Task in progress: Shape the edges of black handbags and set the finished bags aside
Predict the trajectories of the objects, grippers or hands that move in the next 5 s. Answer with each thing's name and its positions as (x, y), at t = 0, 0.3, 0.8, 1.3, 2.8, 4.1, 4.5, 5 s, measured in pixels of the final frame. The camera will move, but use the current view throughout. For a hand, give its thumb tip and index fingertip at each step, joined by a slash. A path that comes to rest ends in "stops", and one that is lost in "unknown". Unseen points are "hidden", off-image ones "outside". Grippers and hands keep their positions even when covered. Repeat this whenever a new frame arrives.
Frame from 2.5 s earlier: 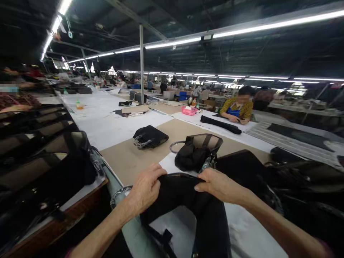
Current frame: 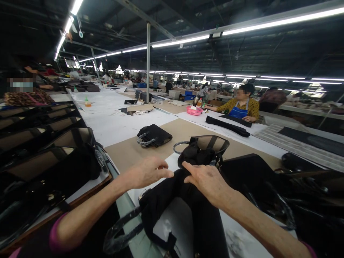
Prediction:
black handbag with wrapped handles: (182, 208) (181, 207) (185, 210) (177, 195) (179, 196) (174, 194) (179, 191) (178, 195)
left hand: (174, 175)/(167, 179) (162, 185)/(155, 196) (166, 192)/(162, 182) (170, 168)/(172, 168) (177, 171)/(181, 175) (171, 168)/(173, 168) (183, 168)/(182, 170) unknown
right hand: (186, 179)/(185, 170) (182, 172)/(187, 176) (180, 177)/(179, 173) (186, 170)/(193, 177) (186, 174)/(190, 176) (182, 172)/(184, 175) (186, 176)/(185, 179) unknown

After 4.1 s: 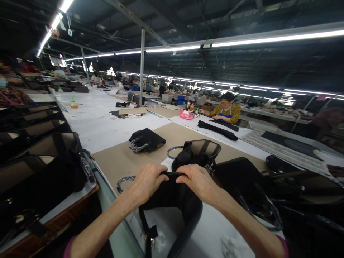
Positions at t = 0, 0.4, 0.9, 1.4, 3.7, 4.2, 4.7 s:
left hand: (169, 175)/(170, 175) (180, 175)/(180, 177) unknown

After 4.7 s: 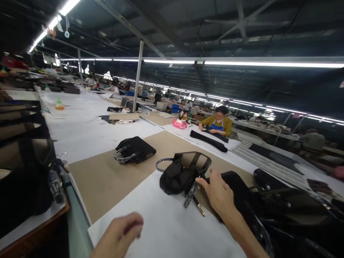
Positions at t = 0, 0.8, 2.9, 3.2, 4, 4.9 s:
black handbag with tan interior: (184, 172) (181, 199) (161, 225) (162, 222) (161, 235) (165, 257)
right hand: (198, 179)/(203, 178) (228, 219)/(226, 221) unknown

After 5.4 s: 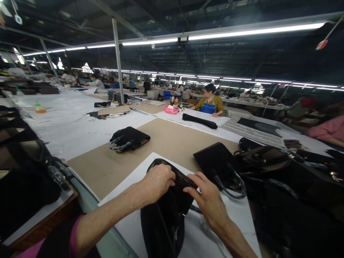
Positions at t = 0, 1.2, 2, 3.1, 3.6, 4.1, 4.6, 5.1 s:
black handbag with tan interior: (167, 209) (169, 203) (168, 202) (171, 205) (170, 206) (173, 206) (174, 207) (178, 208)
left hand: (172, 183)/(171, 187) (168, 165)/(168, 167) (166, 164)/(168, 167) (159, 172)/(167, 163) (164, 168)/(168, 167) (166, 168)/(169, 168) (165, 168)/(168, 169) (155, 179)/(155, 162)
right hand: (187, 187)/(185, 180) (188, 174)/(185, 178) (187, 173)/(185, 178) (178, 170)/(180, 176) (177, 171)/(181, 176) (172, 167)/(174, 175) (171, 168)/(173, 175) (168, 167)/(159, 162)

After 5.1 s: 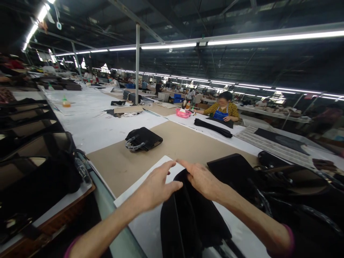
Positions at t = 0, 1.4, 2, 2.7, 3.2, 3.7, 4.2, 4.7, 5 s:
black handbag with tan interior: (191, 219) (180, 220) (177, 216) (181, 215) (180, 214) (175, 210) (174, 211) (175, 213) (173, 211)
left hand: (180, 188)/(177, 168) (146, 206)/(151, 202) (148, 190)/(157, 190) (173, 188)/(174, 187) (175, 183)/(179, 184) (179, 181)/(181, 183) (180, 179)/(182, 181) (177, 181)/(181, 182) (151, 189)/(153, 194)
right hand: (190, 175)/(179, 168) (203, 199)/(203, 205) (207, 199)/(205, 205) (208, 197)/(208, 205) (205, 195)/(206, 202) (193, 187)/(200, 193) (187, 183)/(189, 185) (184, 182)/(187, 185) (178, 181)/(180, 181)

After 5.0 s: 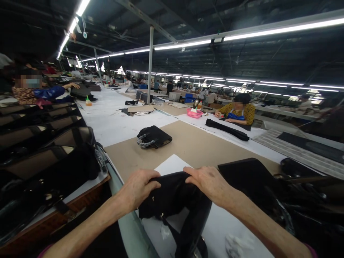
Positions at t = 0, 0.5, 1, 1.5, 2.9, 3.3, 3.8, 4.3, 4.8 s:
black handbag with tan interior: (180, 206) (179, 205) (176, 202) (182, 203) (181, 205) (179, 204) (178, 201) (178, 204) (182, 187)
left hand: (160, 183)/(162, 187) (160, 182)/(161, 181) (161, 169)/(165, 169) (169, 171)/(175, 169) (179, 171)/(179, 174) (173, 169)/(173, 169) (163, 168)/(166, 168) (165, 167)/(166, 166) (146, 178)/(148, 170)
right hand: (186, 179)/(188, 179) (181, 175)/(188, 181) (191, 182)/(192, 185) (198, 185)/(197, 187) (189, 174)/(193, 181) (182, 172)/(185, 178) (169, 167)/(172, 174) (163, 175)/(164, 174) (196, 160)/(193, 158)

